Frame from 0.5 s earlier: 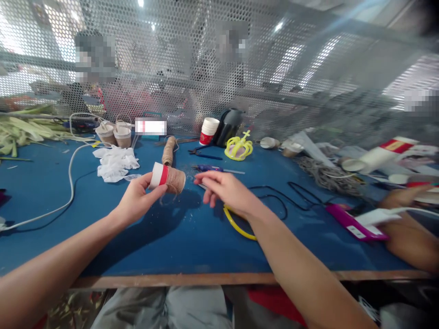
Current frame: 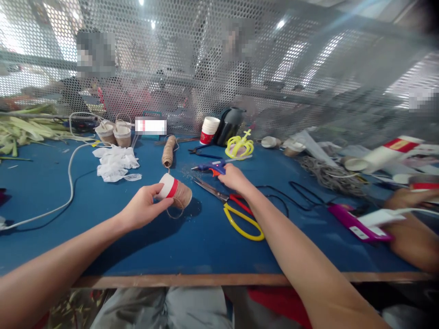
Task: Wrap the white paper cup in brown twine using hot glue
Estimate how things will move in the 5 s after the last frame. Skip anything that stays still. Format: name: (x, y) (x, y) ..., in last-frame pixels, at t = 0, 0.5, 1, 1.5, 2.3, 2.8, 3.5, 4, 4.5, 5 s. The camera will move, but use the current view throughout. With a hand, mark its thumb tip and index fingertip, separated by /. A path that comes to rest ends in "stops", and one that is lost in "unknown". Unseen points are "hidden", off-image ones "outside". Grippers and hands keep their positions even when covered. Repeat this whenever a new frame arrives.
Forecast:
blue hot glue gun: (215, 168) (216, 178) (210, 194) (207, 197) (210, 192) (210, 191) (211, 192) (212, 189) stops
left hand: (174, 199)/(174, 198) (175, 204)/(177, 203) (176, 198)/(178, 199) (175, 197)/(175, 193) (174, 197)/(175, 190) stops
right hand: (218, 177)/(217, 171) (209, 189)/(208, 194) (207, 202)/(206, 205) (206, 202)/(205, 205) (208, 201)/(210, 208) (208, 201)/(217, 213) stops

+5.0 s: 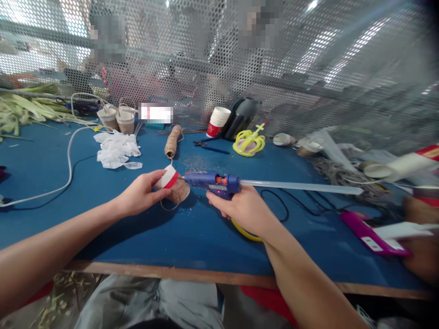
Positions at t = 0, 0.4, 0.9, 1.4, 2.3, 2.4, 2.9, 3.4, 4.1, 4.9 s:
blue hot glue gun: (216, 182) (216, 182) (215, 180) (216, 180) (208, 192) (206, 192) (207, 189) (210, 187) (215, 180) (218, 178)
right hand: (209, 194)/(219, 208) (209, 195)/(218, 209) (209, 192)/(219, 207) (209, 192)/(218, 206) (206, 199)/(202, 201) (206, 200)/(201, 200) (206, 201)/(207, 207) (208, 199)/(217, 212) (209, 191)/(214, 201) (209, 190)/(214, 200)

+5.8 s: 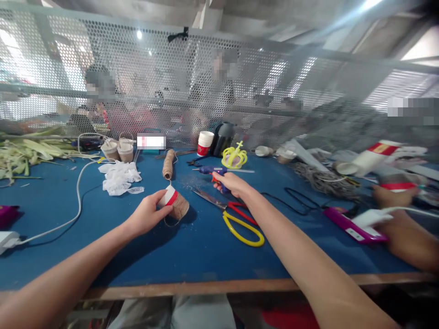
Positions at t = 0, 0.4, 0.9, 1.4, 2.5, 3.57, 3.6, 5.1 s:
red and white paper cup with twine wrapping: (175, 202) (171, 191) (167, 182) (179, 206) (182, 213) (179, 207) (179, 208) (177, 220)
blue hot glue gun: (217, 173) (212, 181) stops
left hand: (173, 206)/(175, 196) (168, 196)/(167, 185) (164, 192)/(161, 180) (176, 210)/(177, 196) (179, 216)/(183, 199) (176, 210)/(179, 196) (177, 210)/(180, 196) (182, 223)/(178, 219)
right hand: (212, 174)/(211, 180) (202, 180)/(203, 186) (175, 208)/(174, 210) (193, 195)/(195, 201) (191, 200)/(193, 206) (180, 217)/(181, 205) (180, 218)/(181, 205) (188, 208)/(190, 213)

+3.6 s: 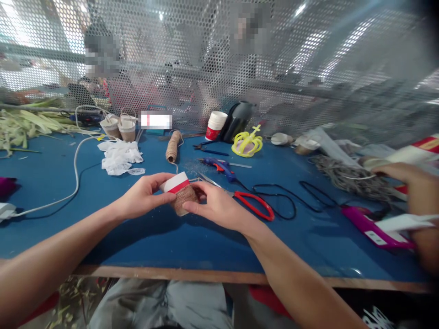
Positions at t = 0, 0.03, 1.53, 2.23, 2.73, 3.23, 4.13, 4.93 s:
red and white paper cup with twine wrapping: (181, 193) (181, 194) (178, 206) (179, 202) (178, 201) (176, 200) (171, 176) (180, 182)
left hand: (177, 196)/(182, 181) (178, 196)/(183, 181) (183, 209)/(179, 205) (182, 207)/(179, 202) (183, 207)/(181, 202) (183, 206)/(182, 205) (169, 182)/(168, 184) (174, 191)/(177, 190)
right hand: (181, 204)/(183, 190) (181, 204)/(183, 190) (191, 194)/(192, 199) (186, 192)/(183, 195) (176, 214)/(182, 200) (175, 217)/(181, 203) (184, 196)/(185, 182) (219, 167)/(221, 163)

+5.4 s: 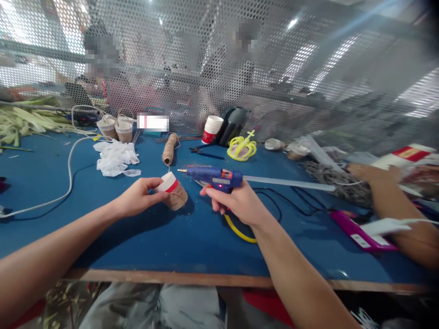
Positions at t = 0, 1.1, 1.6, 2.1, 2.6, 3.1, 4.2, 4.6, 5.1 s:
blue hot glue gun: (216, 178) (209, 193) (210, 192) (209, 193) (208, 194) (207, 194) (206, 193) (212, 187) (213, 186)
left hand: (170, 193)/(171, 195) (169, 192)/(174, 186) (169, 193)/(174, 185) stops
right hand: (206, 189)/(204, 192) (202, 203)/(214, 215) (202, 203)/(214, 215) (202, 204)/(215, 217) (200, 204)/(214, 217) (201, 203)/(212, 216) (201, 204)/(211, 217) (204, 199)/(219, 214) (204, 197)/(211, 209)

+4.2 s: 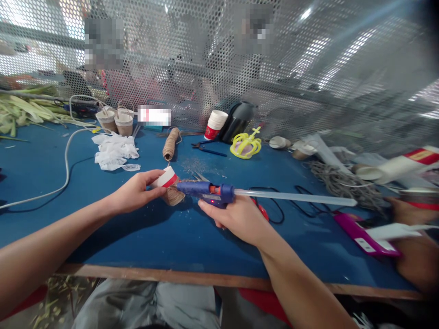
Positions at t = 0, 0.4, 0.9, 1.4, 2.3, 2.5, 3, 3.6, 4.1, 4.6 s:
blue hot glue gun: (208, 191) (214, 184) (215, 183) (214, 184) (215, 185) (216, 185) (215, 184) (215, 186) (209, 191) (211, 190)
right hand: (202, 202)/(212, 216) (205, 196)/(220, 213) (205, 195)/(212, 207) (204, 196)/(211, 209) (205, 197)/(211, 210) (205, 197)/(211, 211) (205, 195)/(212, 209) (205, 197)/(214, 213) (202, 203)/(213, 217) (202, 202)/(210, 214)

